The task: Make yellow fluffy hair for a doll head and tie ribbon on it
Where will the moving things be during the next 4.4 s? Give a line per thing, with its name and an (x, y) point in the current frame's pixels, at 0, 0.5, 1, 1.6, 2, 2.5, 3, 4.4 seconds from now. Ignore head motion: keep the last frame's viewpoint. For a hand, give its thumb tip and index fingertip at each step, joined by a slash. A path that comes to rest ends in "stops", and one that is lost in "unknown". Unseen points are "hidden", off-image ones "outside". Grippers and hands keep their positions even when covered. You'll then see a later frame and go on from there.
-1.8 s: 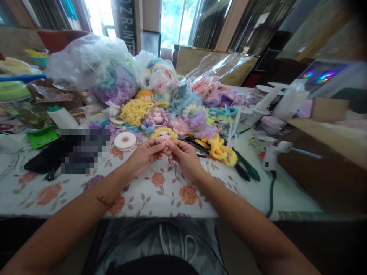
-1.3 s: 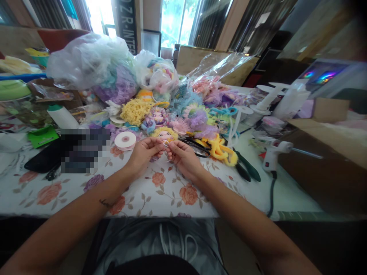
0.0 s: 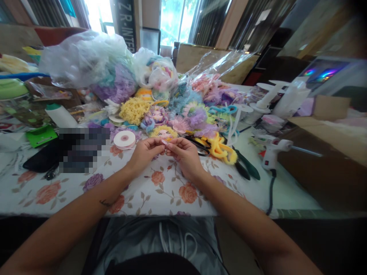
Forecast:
left hand: (166, 146)/(167, 145) (169, 147)/(167, 146) (166, 144)/(165, 146) (167, 146)/(165, 147) (166, 146)/(165, 146) (166, 146)/(162, 148) (165, 145)/(160, 147) (165, 144)/(161, 142)

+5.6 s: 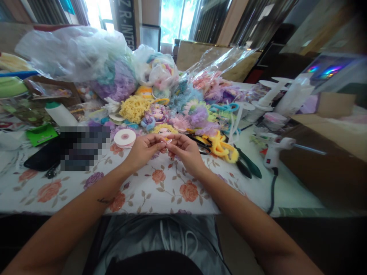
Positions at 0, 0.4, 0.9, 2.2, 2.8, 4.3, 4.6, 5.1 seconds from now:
left hand: (167, 144)/(166, 143) (167, 144)/(166, 144) (169, 147)/(165, 139) (166, 145)/(166, 148) (165, 145)/(167, 147) (162, 140)/(165, 140) stops
right hand: (167, 144)/(168, 140) (167, 144)/(169, 146) (168, 143)/(170, 147) (166, 143)/(169, 147) (167, 145)/(170, 149) (171, 139)/(170, 144) (165, 146)/(164, 142) (167, 145)/(165, 144)

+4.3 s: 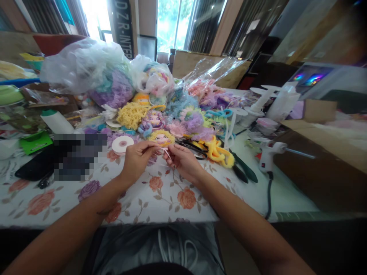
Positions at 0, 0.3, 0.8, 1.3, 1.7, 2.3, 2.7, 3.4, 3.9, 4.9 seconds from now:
left hand: (158, 147)/(161, 146) (158, 145)/(158, 145) (159, 146)/(159, 147) (158, 149)/(161, 147) (156, 155)/(166, 152) (161, 158)/(166, 158) (160, 152)/(164, 152) (159, 158)/(165, 157) (154, 150)/(159, 147) (162, 149)/(159, 150)
right hand: (167, 145)/(167, 151) (162, 153)/(161, 149) (163, 151)/(162, 151) (165, 147)/(167, 152) (168, 145)/(166, 153) (168, 145)/(171, 152) (170, 142)/(173, 150) (170, 143)/(171, 150) (165, 147)/(168, 152) (165, 150)/(166, 153)

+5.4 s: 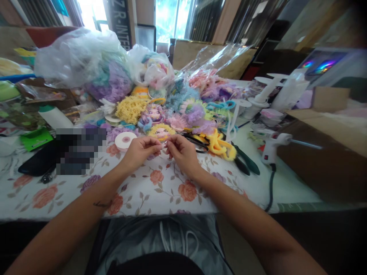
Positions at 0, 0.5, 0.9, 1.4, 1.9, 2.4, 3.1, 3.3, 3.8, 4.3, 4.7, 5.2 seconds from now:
left hand: (163, 146)/(161, 147) (164, 152)/(165, 155) (164, 146)/(162, 147) (165, 146)/(164, 147) (166, 149)/(163, 143) (162, 144)/(162, 142) (160, 141)/(159, 141) (161, 140)/(161, 143) (159, 141)/(159, 138) (158, 141)/(162, 139) (161, 141)/(162, 140) (162, 140)/(158, 139)

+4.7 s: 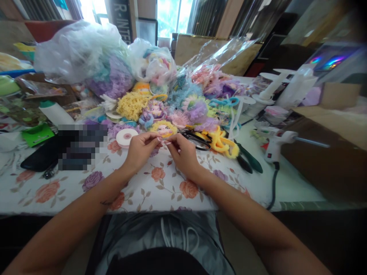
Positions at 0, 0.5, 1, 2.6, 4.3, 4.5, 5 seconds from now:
thin pink ribbon piece: (163, 142) (166, 139) (167, 138) (162, 131) stops
left hand: (163, 137)/(164, 137) (164, 137)/(160, 136) (162, 133)/(159, 133) (154, 126)/(153, 129) (156, 126)/(154, 133) (158, 127)/(154, 133) (155, 128)/(150, 132)
right hand: (168, 142)/(167, 145) (172, 137)/(169, 144) (172, 135)/(173, 143) (168, 126)/(170, 135) (167, 125)/(168, 136) (167, 126)/(168, 137) (163, 130)/(173, 141)

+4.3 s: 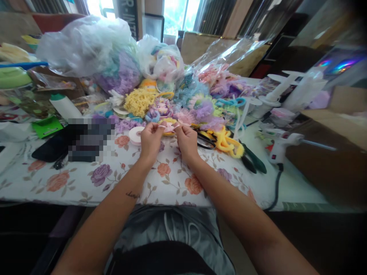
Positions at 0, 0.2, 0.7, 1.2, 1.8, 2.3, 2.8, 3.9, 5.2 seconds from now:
left hand: (164, 123)/(162, 130) (166, 124)/(163, 130) (164, 125)/(158, 129) (164, 126)/(161, 130) (166, 126)/(164, 130) (166, 125)/(164, 130) (170, 123)/(165, 132) (166, 126)/(169, 127) (170, 128)/(169, 126)
right hand: (176, 122)/(175, 134) (175, 123)/(176, 134) (171, 128)/(180, 138) (172, 128)/(173, 135) (174, 125)/(180, 142) (173, 123)/(183, 140) (176, 121)/(185, 140) (173, 125)/(170, 131) (177, 123)/(174, 139)

